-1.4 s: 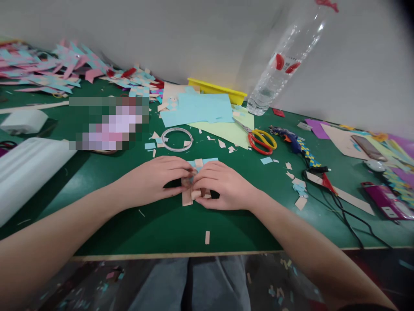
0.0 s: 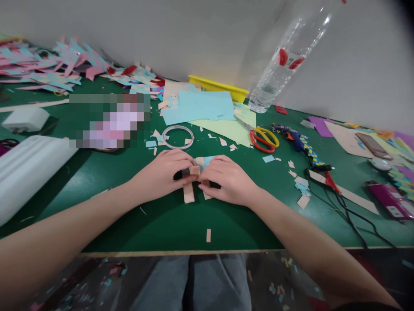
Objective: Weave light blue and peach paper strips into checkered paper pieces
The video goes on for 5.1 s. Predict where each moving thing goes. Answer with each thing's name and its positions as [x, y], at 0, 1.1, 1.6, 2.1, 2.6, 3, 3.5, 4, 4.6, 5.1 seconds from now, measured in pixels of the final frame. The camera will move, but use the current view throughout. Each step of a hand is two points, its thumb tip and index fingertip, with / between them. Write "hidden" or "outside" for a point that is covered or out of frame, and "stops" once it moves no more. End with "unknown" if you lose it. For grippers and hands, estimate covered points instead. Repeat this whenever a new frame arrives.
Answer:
left hand: [197, 178]/[193, 177] [195, 189]/[199, 166] [195, 190]/[199, 168] [194, 189]/[198, 166] [194, 193]/[192, 175] [192, 190]/[190, 188] [193, 194]/[193, 190] [192, 192]/[190, 189] [190, 183]/[184, 190] [187, 177]/[188, 177]
right hand: [202, 183]/[204, 186] [199, 187]/[197, 184] [199, 187]/[202, 187] [198, 186]/[206, 188] [199, 186]/[205, 188] [198, 187]/[194, 178] [198, 186]/[192, 177] [207, 166]/[200, 163] [214, 165]/[209, 162] [216, 173]/[208, 174]

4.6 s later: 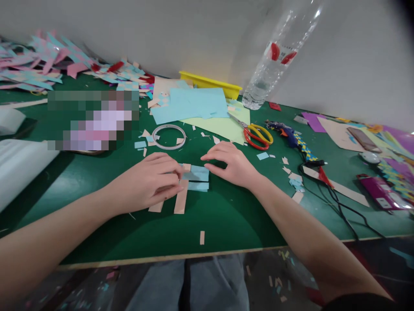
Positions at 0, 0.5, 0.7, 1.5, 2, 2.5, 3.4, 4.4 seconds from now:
left hand: [181, 185]/[175, 192] [177, 178]/[179, 179] [177, 177]/[178, 180] [179, 179]/[185, 165] [180, 178]/[187, 163] [177, 168]/[179, 160] [187, 175]/[189, 169] [189, 176]/[187, 174]
right hand: [207, 165]/[201, 162] [209, 173]/[200, 174] [213, 177]/[198, 176] [212, 161]/[202, 162] [214, 156]/[204, 157] [196, 176]/[197, 165] [190, 175]/[194, 178] [191, 178]/[191, 176]

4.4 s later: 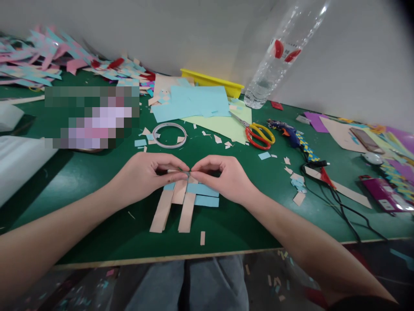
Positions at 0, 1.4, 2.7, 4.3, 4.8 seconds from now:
woven light blue and peach paper piece: [184, 185] [184, 189] [184, 189] [190, 168] [189, 167]
left hand: [190, 176]/[188, 174] [191, 189]/[190, 177] [191, 190]/[193, 164] [187, 178]/[184, 177] [187, 169]/[164, 183]
right hand: [192, 177]/[191, 175] [193, 182]/[191, 184] [193, 184]/[193, 184] [197, 159]/[198, 164] [194, 163]/[198, 165]

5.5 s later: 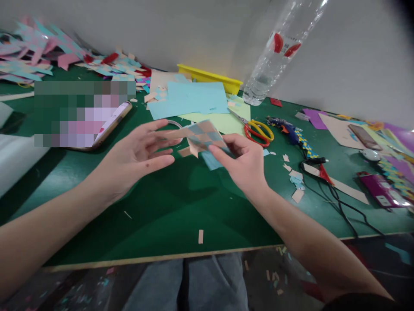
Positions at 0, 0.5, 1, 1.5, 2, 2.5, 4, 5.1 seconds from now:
woven light blue and peach paper piece: [203, 139] [181, 172] [183, 174] [185, 176] [185, 175] [187, 175] [187, 175] [186, 171]
left hand: [174, 157]/[171, 125] [179, 168]/[182, 163] [185, 191]/[186, 171] [182, 190]/[190, 174] [182, 187]/[190, 162] [187, 175]/[184, 179] [186, 176]/[186, 183] [179, 178]/[181, 167]
right hand: [211, 147]/[211, 145] [185, 208]/[180, 184] [200, 206]/[188, 180] [195, 195]/[193, 189] [191, 177]/[193, 178] [190, 204]/[188, 176] [188, 181]/[191, 180] [182, 179]/[186, 178]

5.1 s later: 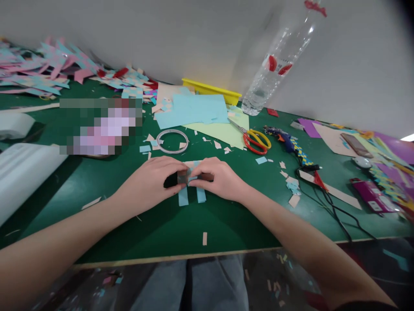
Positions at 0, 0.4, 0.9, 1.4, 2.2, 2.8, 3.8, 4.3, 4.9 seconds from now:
left hand: [184, 183]/[186, 173] [184, 184]/[183, 176] [184, 184]/[183, 180] [183, 184]/[186, 187] [183, 184]/[188, 188] [163, 149]/[165, 136] [133, 130]/[102, 107] [130, 130]/[104, 108] unknown
right hand: [188, 184]/[192, 183] [187, 176]/[189, 176] [187, 173]/[191, 174] [188, 172]/[193, 174] [195, 187]/[201, 187] [195, 188]/[196, 185] stops

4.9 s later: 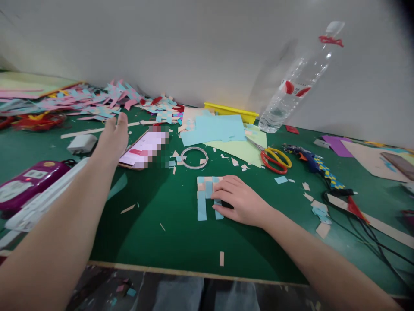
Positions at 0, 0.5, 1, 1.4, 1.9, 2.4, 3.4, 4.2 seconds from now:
right hand: [215, 207]/[212, 201] [214, 208]/[212, 201] [220, 194]/[218, 196] [223, 187]/[218, 181] [235, 171]/[229, 171] [237, 169]/[231, 170] [219, 188]/[220, 179] [214, 190]/[221, 197]

